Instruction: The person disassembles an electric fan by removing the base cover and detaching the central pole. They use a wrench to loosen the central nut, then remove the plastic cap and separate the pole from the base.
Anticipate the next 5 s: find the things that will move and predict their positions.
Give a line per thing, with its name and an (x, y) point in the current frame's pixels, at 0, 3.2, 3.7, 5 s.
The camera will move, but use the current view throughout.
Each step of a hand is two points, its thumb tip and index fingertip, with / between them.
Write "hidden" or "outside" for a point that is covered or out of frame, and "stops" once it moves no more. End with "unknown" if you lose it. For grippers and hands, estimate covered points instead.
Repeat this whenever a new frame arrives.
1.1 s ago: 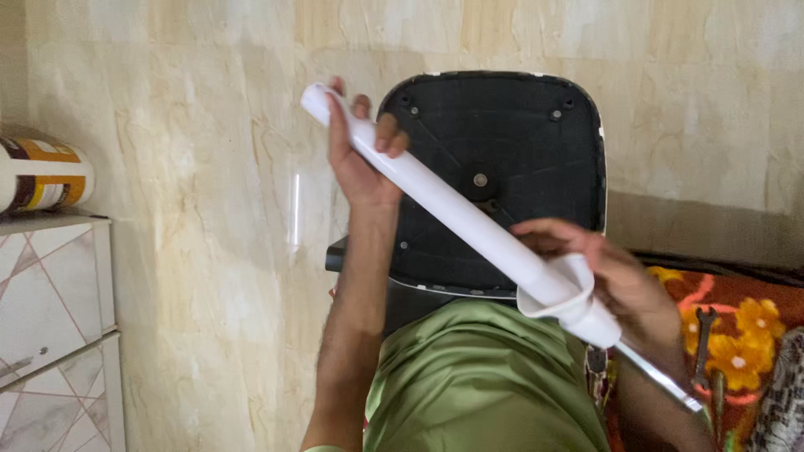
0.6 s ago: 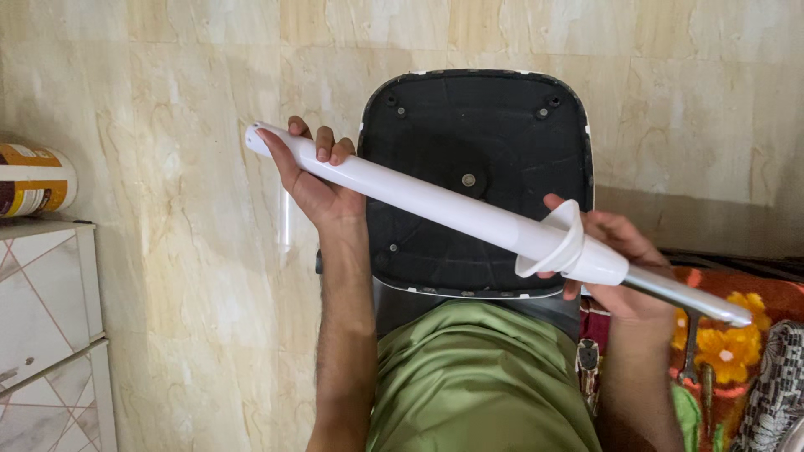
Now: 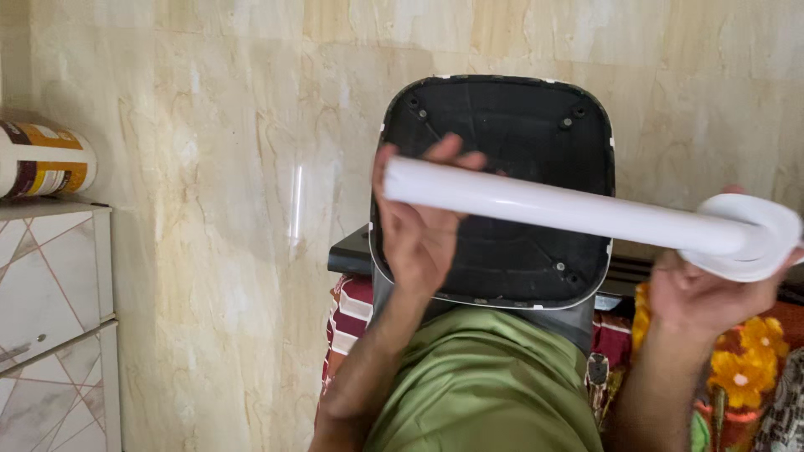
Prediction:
white fan pole with chrome inner rod: (609, 217) (705, 290) (705, 294) (625, 240)
white flared plastic pole cover: (741, 236) (493, 253) (515, 260) (471, 222)
left hand: (391, 204)/(397, 147) (488, 298)/(510, 223) (490, 306)/(525, 232) (481, 247)/(482, 188)
right hand: (797, 257)/(740, 210) outside (796, 322)/(789, 300) (590, 266)/(591, 233)

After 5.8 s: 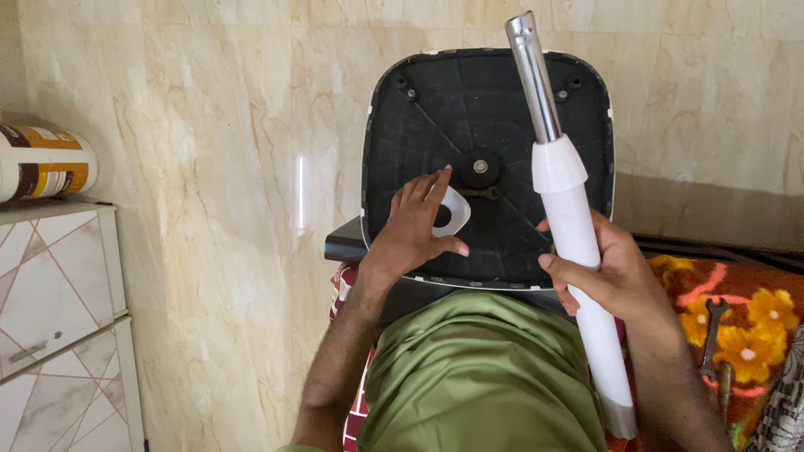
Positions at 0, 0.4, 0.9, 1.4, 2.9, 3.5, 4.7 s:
white fan pole with chrome inner rod: (572, 226) (575, 225) (521, 276) (520, 273) (520, 275) (508, 286) (496, 277)
white flared plastic pole cover: (447, 211) (450, 208) (424, 213) stops
white tapered locking collar: (558, 166) (564, 166) (493, 228) (486, 210) (458, 182) (409, 149) (417, 223)
left hand: (468, 259)/(445, 168) (466, 252)/(441, 158) (514, 232)/(575, 198) (536, 181)/(542, 167) (446, 199)/(466, 137) (405, 161)/(420, 127) (417, 175)/(449, 175)
right hand: (546, 262)/(544, 232) (548, 265)/(547, 232) (525, 336)/(513, 321) (507, 283)/(517, 253) (505, 315)/(509, 303) (494, 327)/(495, 312) (483, 318)/(477, 275)

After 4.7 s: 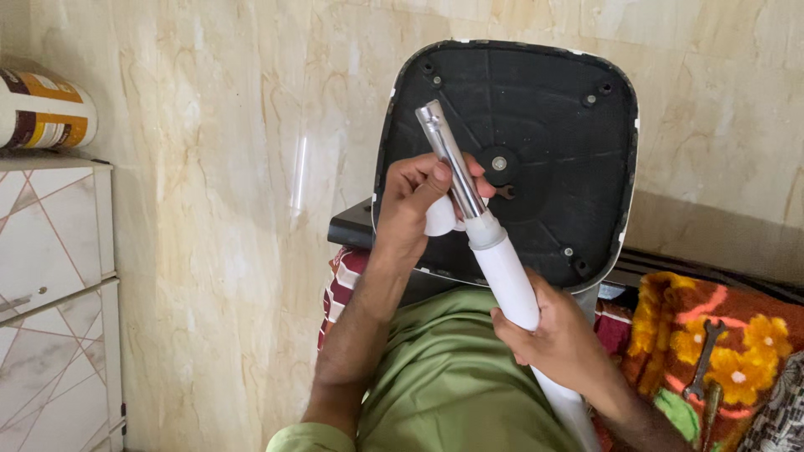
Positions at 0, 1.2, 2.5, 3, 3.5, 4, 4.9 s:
white fan pole with chrome inner rod: (509, 279) (559, 276) (535, 283) (533, 282) (539, 280) (582, 265) (705, 264)
white tapered locking collar: (438, 216) (465, 200) (470, 197) stops
left hand: (448, 167)/(477, 170) (466, 223)/(484, 175) (516, 243)/(542, 206) (545, 243)/(542, 195) (458, 172)/(475, 139) (550, 280)/(572, 257) (461, 349)/(465, 303)
right hand: (493, 318)/(489, 274) (531, 314)/(537, 297) (513, 330)/(509, 307) (513, 319)/(513, 301) (516, 311)/(524, 286) (550, 303)/(554, 270) outside

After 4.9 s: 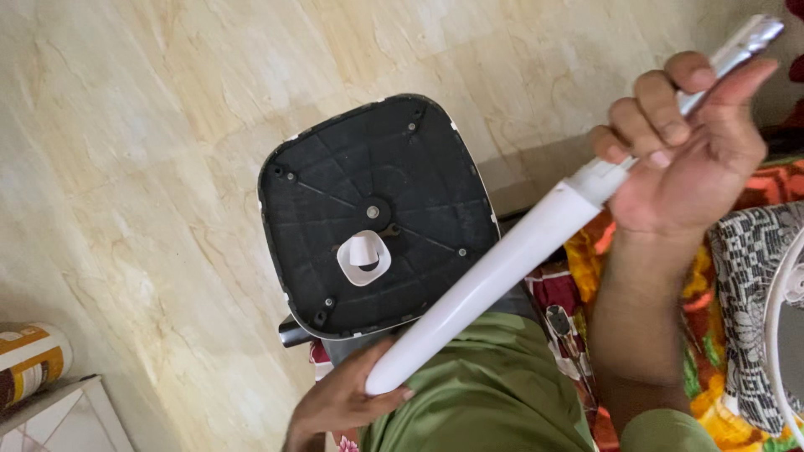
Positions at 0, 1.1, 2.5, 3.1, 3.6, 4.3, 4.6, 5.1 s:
white fan pole with chrome inner rod: (546, 229) (353, 293) (255, 277) (255, 274) (241, 281) (242, 273) (218, 271) (188, 282)
left hand: (409, 391)/(405, 343) (119, 374)/(115, 325) (182, 221)/(200, 238) (173, 225)/(193, 249) (133, 245)/(134, 240) (160, 227)/(135, 189) (163, 239)/(114, 214) (142, 245)/(99, 217)
right hand: (764, 66)/(701, 119) (552, 259)/(548, 247) (395, 326)/(407, 375) (407, 349)/(419, 374) (432, 333)/(435, 381) (439, 345)/(426, 380) (444, 345)/(441, 343) (545, 323)/(466, 282)

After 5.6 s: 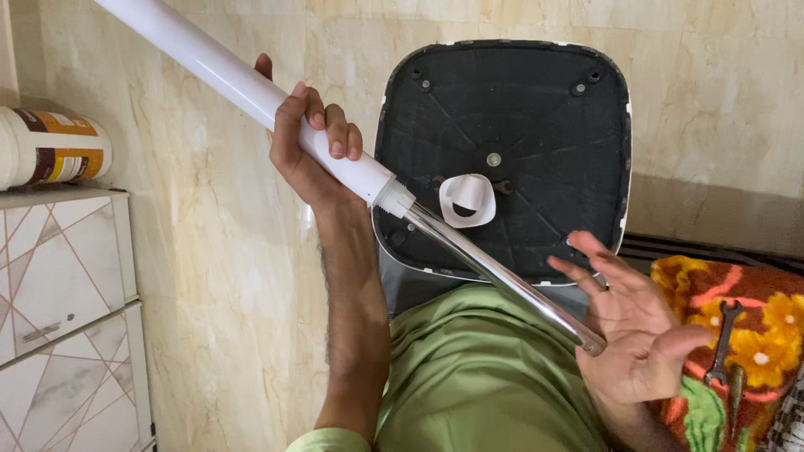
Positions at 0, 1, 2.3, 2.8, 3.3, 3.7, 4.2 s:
white fan pole with chrome inner rod: (327, 148) (314, 170) (305, 140) (337, 169) (662, 187) outside outside
left hand: (296, 93)/(259, 52) (284, 130)/(244, 92) (235, 102)/(215, 44) (231, 159)/(208, 65) (699, 169)/(669, 32) (653, 328)/(663, 261) (568, 193)/(607, 197)
right hand: (714, 335)/(601, 271) (546, 256)/(488, 266) (555, 319)/(532, 278) (565, 295)/(571, 255) (548, 284)/(559, 267) outside/(765, 283) (670, 294)/(652, 290)

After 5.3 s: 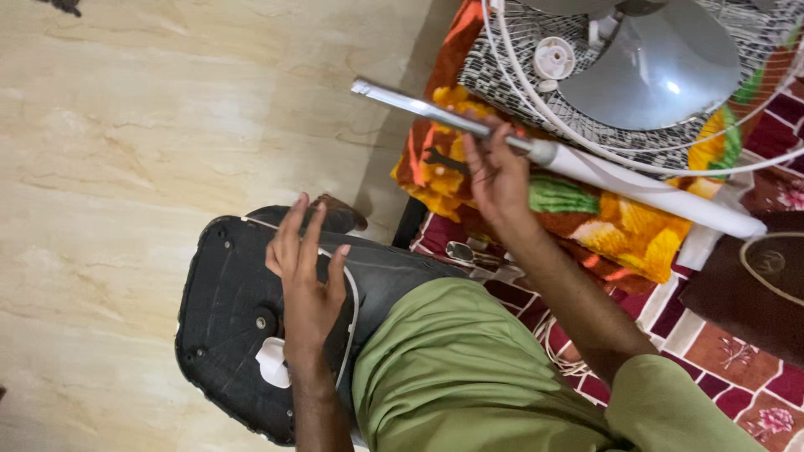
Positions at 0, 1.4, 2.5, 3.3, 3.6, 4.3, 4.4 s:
white fan pole with chrome inner rod: (584, 169) (542, 245) stops
white flared plastic pole cover: (274, 363) (274, 363) (299, 367) (286, 394) (289, 392) (281, 397) (288, 390)
white tapered locking collar: (270, 357) (270, 357) (303, 366) (290, 391) (291, 388) (283, 394) (290, 386)
left hand: (347, 247)/(324, 208) outside (306, 378)/(280, 372) (261, 405)/(277, 352) (255, 410)/(283, 349) (302, 379)/(308, 350) (309, 371)/(312, 343)
right hand: (503, 131)/(488, 126) (352, 252)/(354, 255) (302, 368)/(289, 363) (319, 425)/(246, 391) (311, 421)/(234, 396) (318, 420)/(248, 377) (324, 414)/(257, 370)

